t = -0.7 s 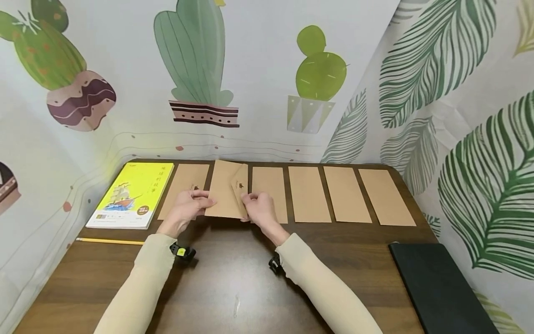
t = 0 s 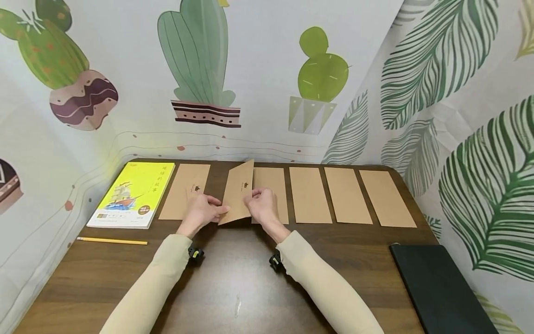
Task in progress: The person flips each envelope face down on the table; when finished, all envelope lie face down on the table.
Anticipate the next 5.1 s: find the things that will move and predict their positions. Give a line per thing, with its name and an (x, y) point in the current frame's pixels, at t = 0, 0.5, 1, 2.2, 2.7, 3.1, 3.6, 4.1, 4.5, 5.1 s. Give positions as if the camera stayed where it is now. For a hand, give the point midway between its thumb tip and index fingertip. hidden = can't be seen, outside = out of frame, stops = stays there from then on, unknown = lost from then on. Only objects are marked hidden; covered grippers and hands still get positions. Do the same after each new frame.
brown paper envelope: (238, 192) (237, 190) (229, 190) (226, 191) (228, 194) stops
left hand: (226, 207) (237, 190) (230, 188) (213, 200) (211, 210) (211, 208) (207, 200) (183, 196) (181, 197) (169, 201)
right hand: (249, 198) (239, 191) (230, 203) (241, 201) (245, 211) (244, 212) (226, 211) (198, 212) (192, 212) (196, 209)

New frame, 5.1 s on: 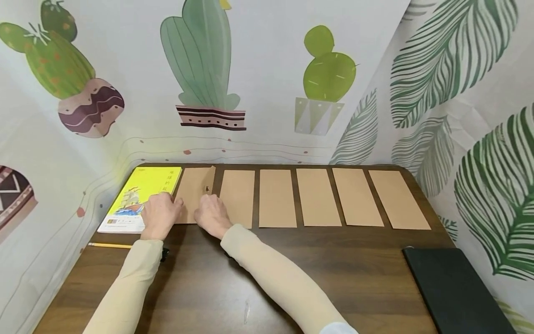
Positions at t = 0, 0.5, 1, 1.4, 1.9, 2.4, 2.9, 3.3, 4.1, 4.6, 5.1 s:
left hand: (176, 205) (180, 197) (177, 195) (181, 200) (189, 210) (199, 195) (195, 193) (181, 193) (172, 200) (177, 213) (177, 218)
right hand: (203, 213) (210, 211) (205, 205) (208, 203) (209, 202) (200, 196) (197, 202) (198, 207) (202, 213) (205, 216) (205, 217)

